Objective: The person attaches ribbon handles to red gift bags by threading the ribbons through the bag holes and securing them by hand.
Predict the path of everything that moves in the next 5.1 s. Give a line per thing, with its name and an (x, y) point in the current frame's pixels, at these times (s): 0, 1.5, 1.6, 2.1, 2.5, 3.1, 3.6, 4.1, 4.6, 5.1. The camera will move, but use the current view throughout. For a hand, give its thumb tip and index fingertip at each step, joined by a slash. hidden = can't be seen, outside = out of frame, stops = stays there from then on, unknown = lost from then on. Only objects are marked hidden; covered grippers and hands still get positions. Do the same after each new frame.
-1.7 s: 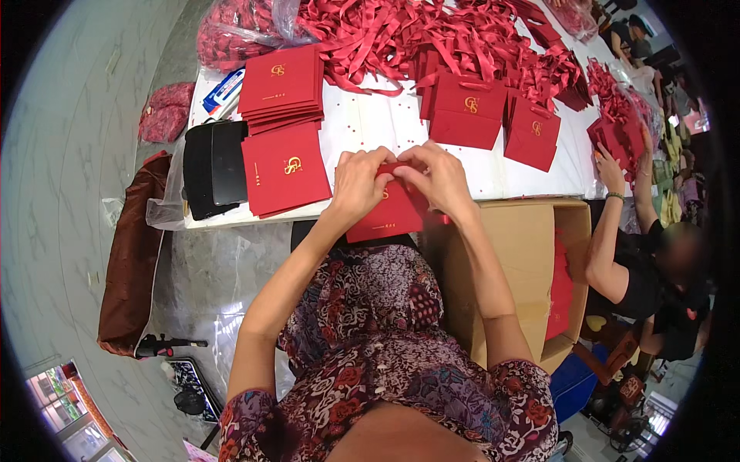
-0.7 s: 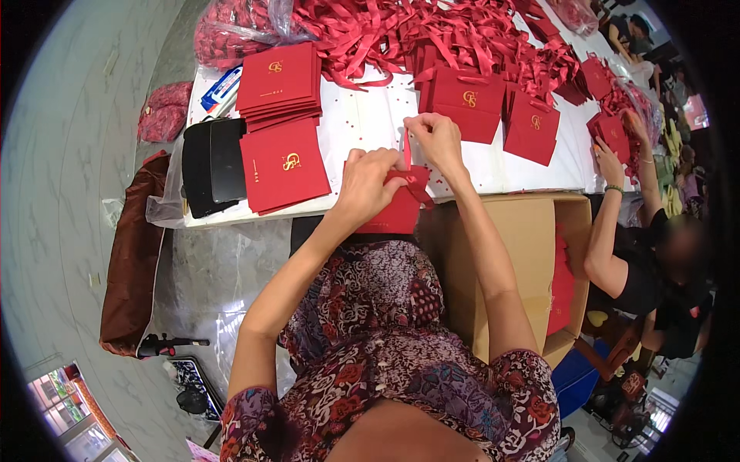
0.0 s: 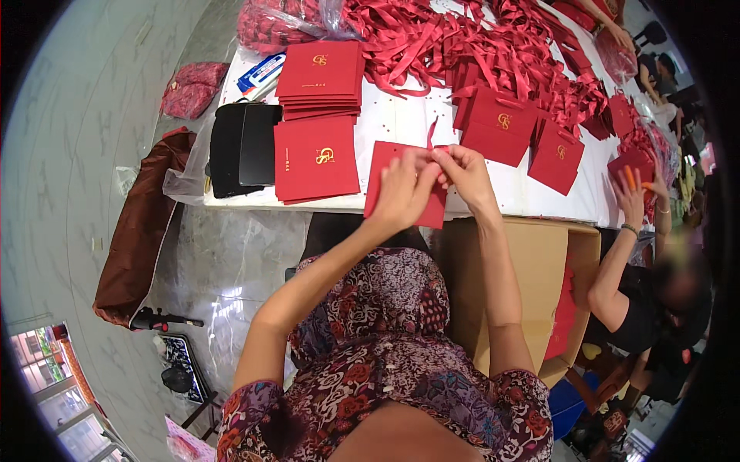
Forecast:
red gift bag with gold logo: (405, 186) (415, 189) (415, 189) (415, 198) (411, 205) (407, 207) (408, 207) (408, 208) (415, 180) (387, 181)
red satin ribbon: (434, 148) (430, 150) (431, 150) (413, 166) (415, 194) (421, 169) (416, 171) (412, 174) (438, 145) (417, 135)
left hand: (432, 167)/(424, 158) (394, 164)/(391, 147) (394, 163)/(393, 150) (400, 162)/(393, 155) (407, 173)/(406, 167) (397, 164)/(388, 159) (408, 149)/(400, 146) (406, 153)/(401, 150) (390, 178)/(380, 155) (392, 204)/(382, 188)
right hand: (433, 154)/(430, 164) (408, 163)/(415, 162) (406, 165)/(413, 163) (413, 164)/(421, 157) (412, 168)/(411, 174) (434, 134)/(441, 140) (421, 141)/(428, 146) (419, 143)/(422, 141) (448, 115)/(450, 118) (424, 96)/(424, 102)

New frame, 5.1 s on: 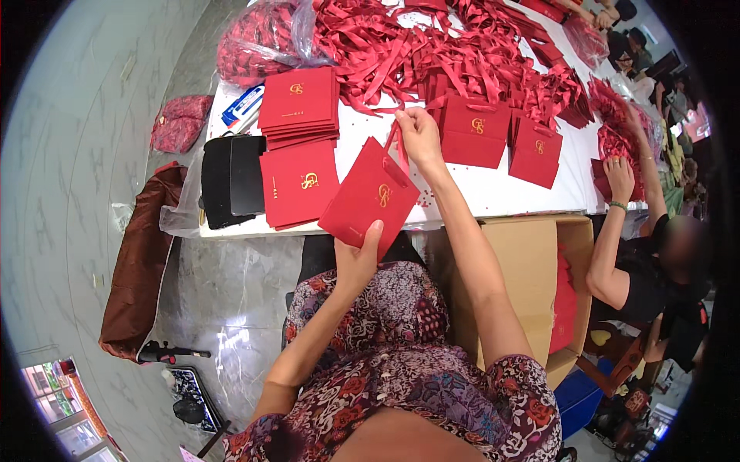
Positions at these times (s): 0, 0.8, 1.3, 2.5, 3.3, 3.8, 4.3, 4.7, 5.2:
red gift bag with gold logo: (370, 199) (357, 196) (391, 204) (388, 203) (389, 206) (389, 208) (385, 216) (391, 210) (384, 204)
red satin ribbon: (395, 150) (382, 160) (397, 152) (390, 142) (388, 146) (383, 149) (381, 154) (388, 150) (383, 148)
red satin ribbon: hidden (370, 107) (376, 139) (369, 138) (407, 175) (403, 179) (435, 230) (413, 205) (394, 187)
left hand: (377, 220)/(366, 206) (364, 219)/(354, 207) (379, 232)/(393, 196) (403, 170)/(407, 166) (389, 186)/(388, 163) (389, 186)/(387, 170) (387, 194)/(391, 179) (400, 195)/(406, 183) (389, 177)/(383, 165)
right hand: (398, 112)/(400, 118) (383, 118)/(388, 118) (385, 120)/(390, 118) (421, 161)/(420, 155) (411, 179)/(414, 173) (405, 178)/(411, 176) (403, 182)/(409, 180) (404, 169)/(409, 179) (405, 196)/(416, 192)

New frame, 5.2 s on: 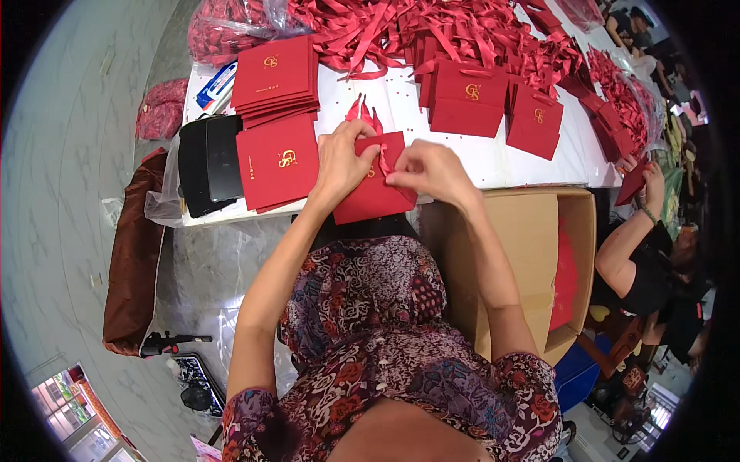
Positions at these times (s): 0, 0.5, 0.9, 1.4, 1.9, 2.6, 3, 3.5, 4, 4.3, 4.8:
red gift bag with gold logo: (372, 179) (369, 176) (369, 176) (369, 176) (369, 176) (376, 180) (383, 183) (381, 183) (380, 186) (378, 188) (377, 193)
red satin ribbon: (383, 159) (381, 160) (360, 164) (351, 167) (350, 159) (359, 149) (366, 154) (372, 177) (371, 194) (375, 192) (382, 183)
left hand: (377, 149)/(370, 136) (380, 176)/(377, 166) (349, 173)/(345, 169) (343, 172)/(342, 165) (345, 157)/(343, 141) (350, 156)/(351, 143) (356, 158)/(354, 151) (361, 158)/(352, 149) (368, 165)/(367, 159) (368, 160)/(362, 154) (368, 153)/(354, 148)
right hand: (394, 169)/(407, 164) (379, 137)/(385, 142) (377, 159)/(375, 143) (360, 162)/(364, 155) (355, 166)/(358, 160) (362, 158)/(370, 156) (364, 161)/(372, 160) (373, 155)/(379, 145) (374, 152)/(370, 156) (367, 129)/(367, 133) (387, 125)/(399, 129)

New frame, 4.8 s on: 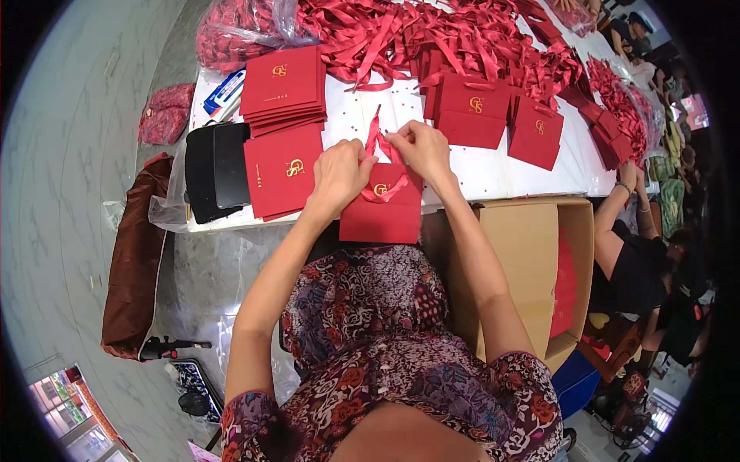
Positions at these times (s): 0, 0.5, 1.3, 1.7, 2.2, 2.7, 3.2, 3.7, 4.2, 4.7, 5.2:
red gift bag with gold logo: (380, 203) (380, 202) (391, 187) (390, 199) (448, 122) (476, 121) stops
red gift bag with gold logo: (286, 170) (286, 170) (286, 170) (286, 170) (286, 170) (286, 169) (327, 181) (375, 192) (374, 192) (380, 197) (380, 199)
red satin ribbon: (375, 127) (378, 122) (390, 127) (407, 149) hidden hidden hidden hidden hidden hidden hidden
red satin ribbon: (385, 193) (384, 189) (395, 166) (399, 151) (456, 87) (484, 97) stops
red satin ribbon: hidden hidden hidden hidden (374, 85) (374, 85) (366, 87) (401, 104) (416, 119) stops
left hand: (372, 163)/(359, 159) (376, 141)/(367, 138) (376, 173)/(370, 147) (370, 182)/(362, 161) (373, 147)/(360, 123) (339, 186)/(311, 146) (377, 222)/(362, 173) (413, 219)/(404, 184) (395, 198)/(373, 145) (393, 187)/(384, 154) (393, 181)/(392, 157)
right hand: (391, 136)/(403, 140) (392, 132)/(395, 132) (426, 109)/(419, 112) (435, 113)/(437, 105) (469, 130)/(491, 110) (481, 127)/(504, 113) (369, 102)/(366, 91) (403, 142)/(403, 139) (417, 171)/(421, 170) (409, 171)/(416, 171) (411, 173)/(418, 172)

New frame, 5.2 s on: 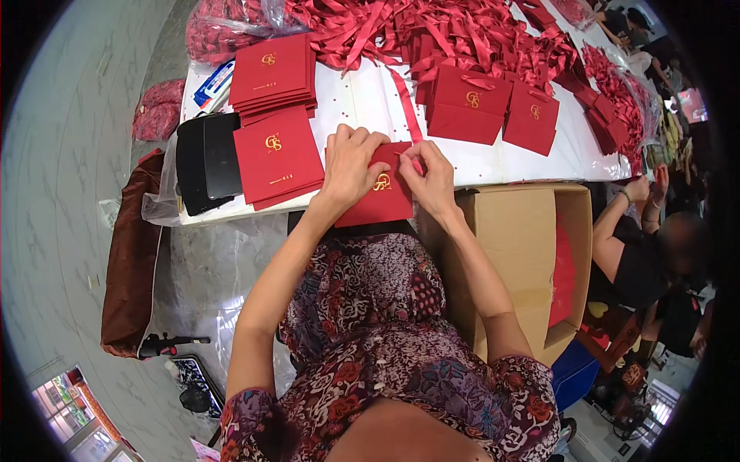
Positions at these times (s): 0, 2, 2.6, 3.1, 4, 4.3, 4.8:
red gift bag with gold logo: (372, 185) (373, 181) (373, 188) (365, 182) (355, 189) stops
red satin ribbon: (407, 107) (408, 99) (409, 106) (402, 111) (412, 117) (403, 127) (396, 158)
left hand: (385, 167)/(384, 142) (382, 169)/(374, 144) (375, 159)/(370, 146) (372, 163)/(378, 149) (375, 177)/(385, 172) (383, 179)/(384, 172) (374, 165)/(367, 156)
right hand: (403, 158)/(411, 157) (402, 156)/(407, 153) (392, 157)/(402, 160) (389, 158)/(398, 161) (390, 171)/(387, 170) (385, 163)/(383, 167) (410, 159)/(404, 153)

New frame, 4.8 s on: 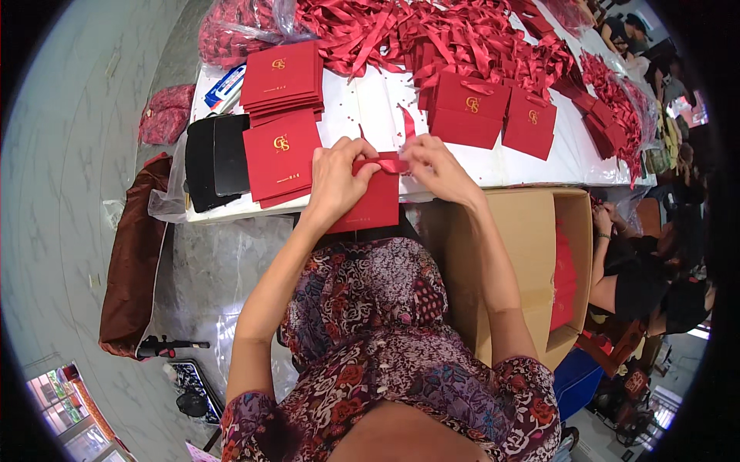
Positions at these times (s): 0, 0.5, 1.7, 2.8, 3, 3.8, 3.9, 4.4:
red gift bag with gold logo: (362, 193) (374, 172) (374, 172) (384, 181) (385, 181) (387, 185) (384, 185) (375, 189)
red satin ribbon: (399, 159) (399, 169) (382, 152) (388, 140) (392, 140) (385, 185) stops
left hand: (378, 166)/(371, 158) (379, 140)/(371, 127) (362, 172)/(364, 167) (355, 158)/(353, 146) (359, 161)/(359, 151) (369, 161)/(361, 154) (370, 163)/(365, 155) (367, 161)/(367, 156)
right hand: (412, 162)/(406, 156) (392, 139)/(390, 139) (374, 181)/(374, 170) (372, 160)/(382, 161) (371, 162)/(382, 162) (384, 145)/(389, 140) (381, 149)/(383, 150) (369, 150)/(367, 153)

